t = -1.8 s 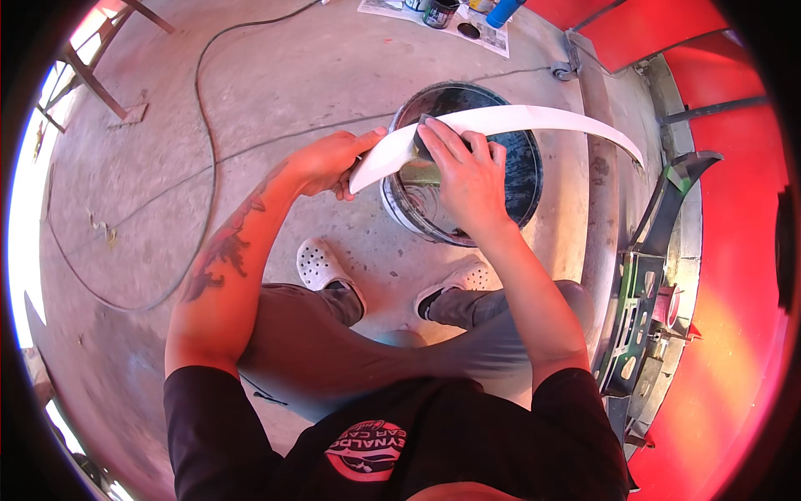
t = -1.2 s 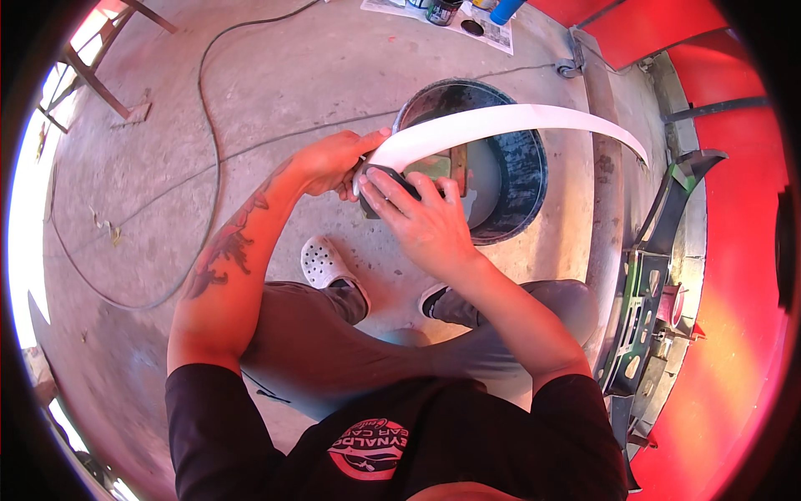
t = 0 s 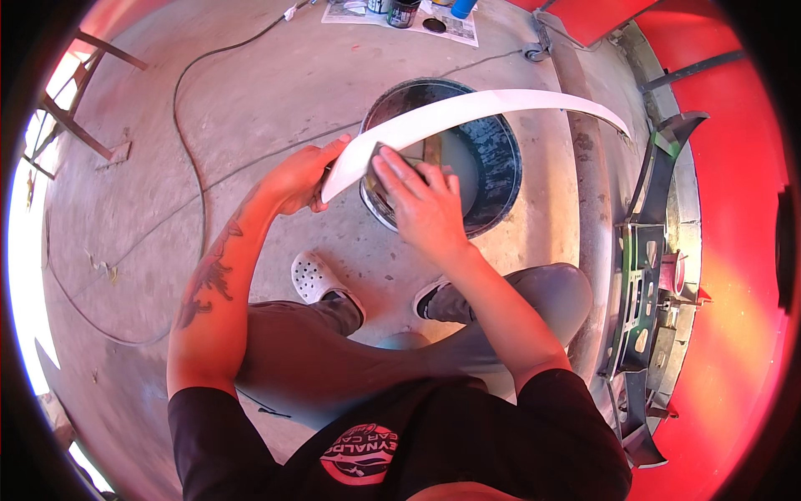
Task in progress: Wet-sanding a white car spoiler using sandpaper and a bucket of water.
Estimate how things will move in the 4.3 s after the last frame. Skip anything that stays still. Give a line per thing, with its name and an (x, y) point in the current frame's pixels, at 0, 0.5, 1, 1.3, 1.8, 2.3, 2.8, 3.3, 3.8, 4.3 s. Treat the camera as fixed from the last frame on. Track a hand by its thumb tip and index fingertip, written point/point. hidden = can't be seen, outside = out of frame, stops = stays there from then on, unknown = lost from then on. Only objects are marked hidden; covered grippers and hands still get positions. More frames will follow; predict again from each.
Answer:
dark sandpaper pad: (384, 169) (420, 134) (490, 114) (439, 131) (471, 118) (503, 116) (501, 107) (474, 110) (390, 146) (353, 191)
left hand: (346, 133)/(347, 177) (345, 134)/(348, 178) (347, 136)/(352, 178) (348, 142)/(358, 178) (362, 136)/(367, 180) (372, 138)/(380, 176) (352, 135)/(353, 181) (351, 136)/(353, 180) (348, 143)/(353, 183) (348, 147)/(354, 181)
right hand: (410, 195)/(388, 156) (433, 170)/(426, 130) (487, 147)/(486, 110) (458, 164)/(446, 122) (483, 149)/(469, 109) (507, 139)/(496, 103) (500, 134)/(494, 99) (482, 131)/(471, 101) (408, 168)/(390, 136) (377, 208)/(347, 187)

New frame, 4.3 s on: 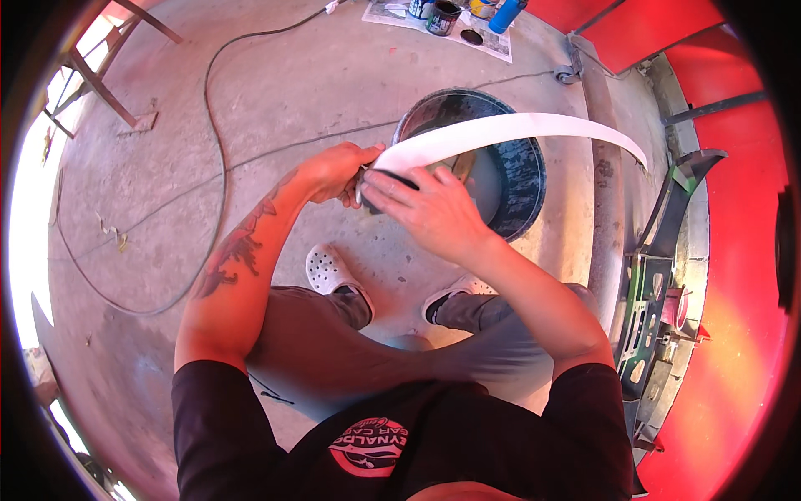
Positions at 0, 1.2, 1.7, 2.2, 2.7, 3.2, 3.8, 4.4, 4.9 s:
white car spoiler: (496, 129) (504, 126) (515, 125) (519, 125) (521, 123) (521, 122) (523, 123) (513, 125) (512, 125)
dark sandpaper pad: (386, 189) (406, 166) (456, 140) (473, 140) (501, 136) (500, 135) (492, 139) (446, 148) (437, 152)
left hand: (383, 146)/(384, 179) (393, 141)/(396, 175) (400, 139)/(398, 175) (399, 139)/(400, 172) (396, 138)/(398, 174) (399, 135)/(401, 175) (398, 139)/(393, 178) (398, 146)/(395, 177) (395, 146)/(396, 171)
right hand: (406, 208)/(380, 184) (432, 195)/(411, 163) (464, 172)/(448, 134) (470, 171)/(461, 131) (504, 165)/(493, 124) (508, 166)/(503, 120) (495, 171)/(493, 124) (463, 178)/(452, 138) (455, 179)/(443, 136)

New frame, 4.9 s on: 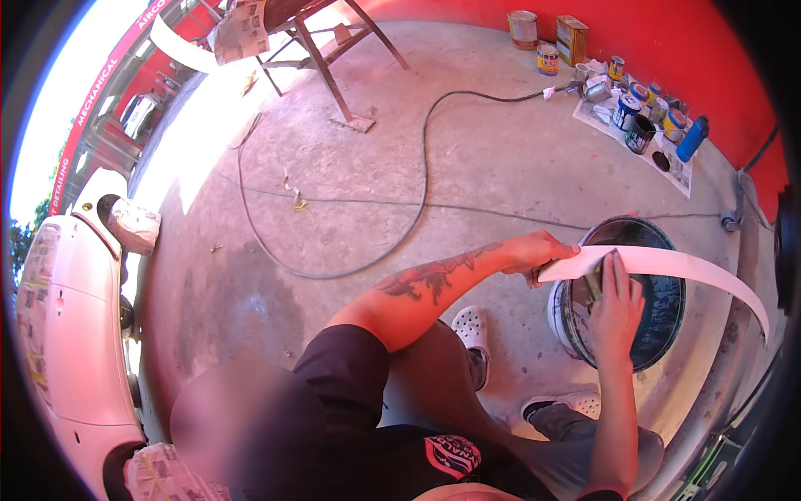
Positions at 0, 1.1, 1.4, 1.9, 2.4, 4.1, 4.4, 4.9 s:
dark sandpaper pad: (605, 268) (617, 265) (619, 264) (613, 262) (584, 268) (572, 265) (554, 281) (561, 281)
right hand: (610, 298)/(614, 256) (621, 295)/(627, 257) (625, 297)/(633, 256) (620, 296)/(622, 251) (603, 295)/(598, 255) (576, 295)/(574, 261) (571, 301)/(565, 267) (575, 305)/(566, 270)

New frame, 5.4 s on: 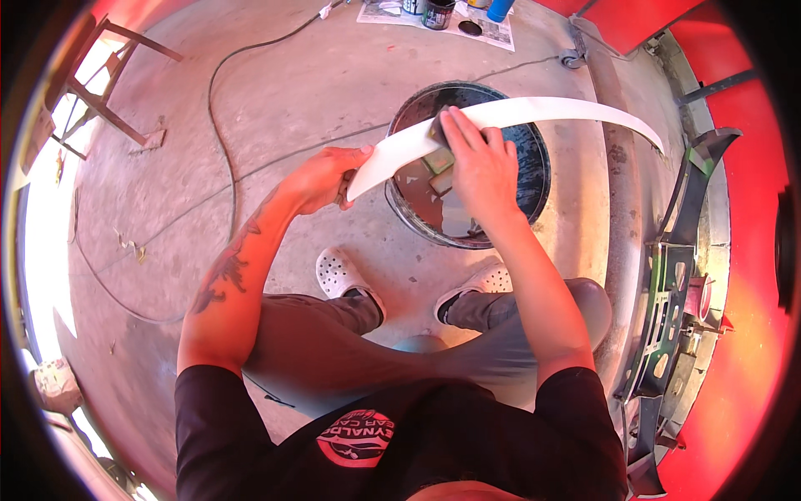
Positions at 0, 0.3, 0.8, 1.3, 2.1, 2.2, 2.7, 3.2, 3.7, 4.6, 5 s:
white car spoiler: (499, 113) (509, 111) (489, 106) (507, 112) (507, 111) (508, 111) (511, 112) (528, 111) (539, 110) stops
dark sandpaper pad: (444, 129) (399, 161) (492, 113) (537, 120) (435, 145) (484, 121) (476, 126) (488, 121) (502, 114) (508, 115) (522, 113)
left hand: (369, 145)/(379, 173) (364, 146)/(373, 171) (363, 146)/(377, 166) (386, 146)/(397, 167) (383, 146)/(396, 167) (383, 146)/(397, 166) (386, 145)/(399, 167) (388, 143)/(397, 168) (386, 139)/(395, 162) (386, 139)/(392, 167) (385, 139)/(393, 168)
right hand: (454, 160)/(439, 122) (428, 183)/(407, 149) (506, 140)/(498, 106) (535, 140)/(532, 103) (466, 169)/(443, 129) (495, 154)/(479, 113) (485, 156)/(471, 117) (489, 145)/(481, 114) (504, 138)/(494, 105) (509, 138)/(505, 102) (520, 139)/(518, 102)

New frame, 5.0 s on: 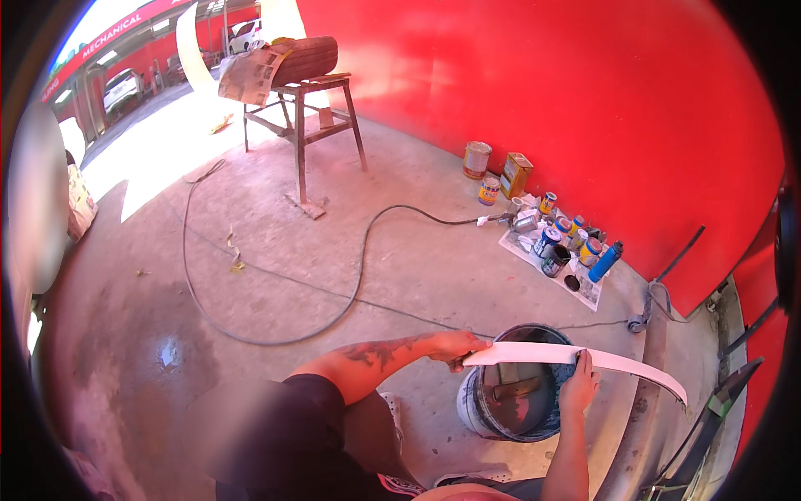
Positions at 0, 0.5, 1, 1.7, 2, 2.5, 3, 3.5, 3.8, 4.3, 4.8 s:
white car spoiler: (593, 358) (592, 360) (587, 358) (592, 358) (593, 358) (590, 358) (578, 353) (574, 356) (571, 351) (565, 354) (564, 355)
dark sandpaper pad: (579, 359) (576, 360) (560, 359) (579, 359) (586, 360) (582, 358) (557, 356) (534, 355) (523, 350) (494, 360) (466, 380)
right hand: (570, 378)/(580, 351) (570, 380)/(580, 354) (561, 379)/(567, 350) (574, 379)/(582, 351) (579, 379)/(588, 350) (576, 378)/(583, 351) (553, 373)/(556, 347) (530, 375)/(533, 347) (522, 372)/(521, 342) (500, 382)/(499, 353) (478, 392)/(471, 369)

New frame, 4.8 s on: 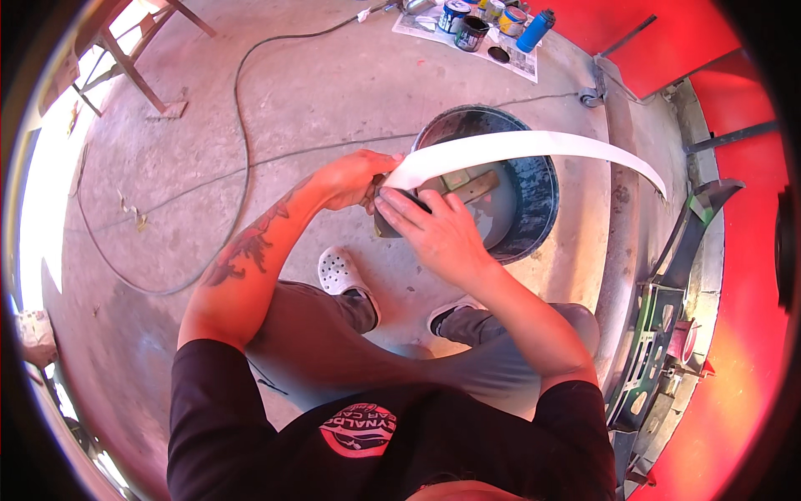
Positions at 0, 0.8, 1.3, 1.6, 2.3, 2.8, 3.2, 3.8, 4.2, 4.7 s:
white car spoiler: (519, 143) (521, 137) (521, 136) (524, 138) (538, 137) (548, 135) (549, 136) (545, 137) (545, 137) (529, 143)
dark sandpaper pad: (397, 212) (397, 209) (418, 188) (385, 213) (434, 176) (512, 148) (509, 146) (511, 146) (501, 144) (424, 165)
left hand: (399, 153)/(409, 175) (399, 146)/(408, 170) (397, 145)/(406, 169) (398, 141)/(410, 165) (395, 138)/(400, 167) (391, 136)/(394, 165) (391, 141)/(396, 169) (392, 147)/(396, 175) (393, 149)/(399, 174) (395, 149)/(403, 177)
right hand: (419, 222)/(396, 194) (420, 224)/(397, 194) (431, 216)/(409, 182) (408, 229)/(382, 197) (449, 201)/(434, 164) (513, 182)/(523, 142) (510, 177)/(516, 141) (517, 174)/(517, 138) (514, 168)/(507, 136) (445, 181)/(432, 152)

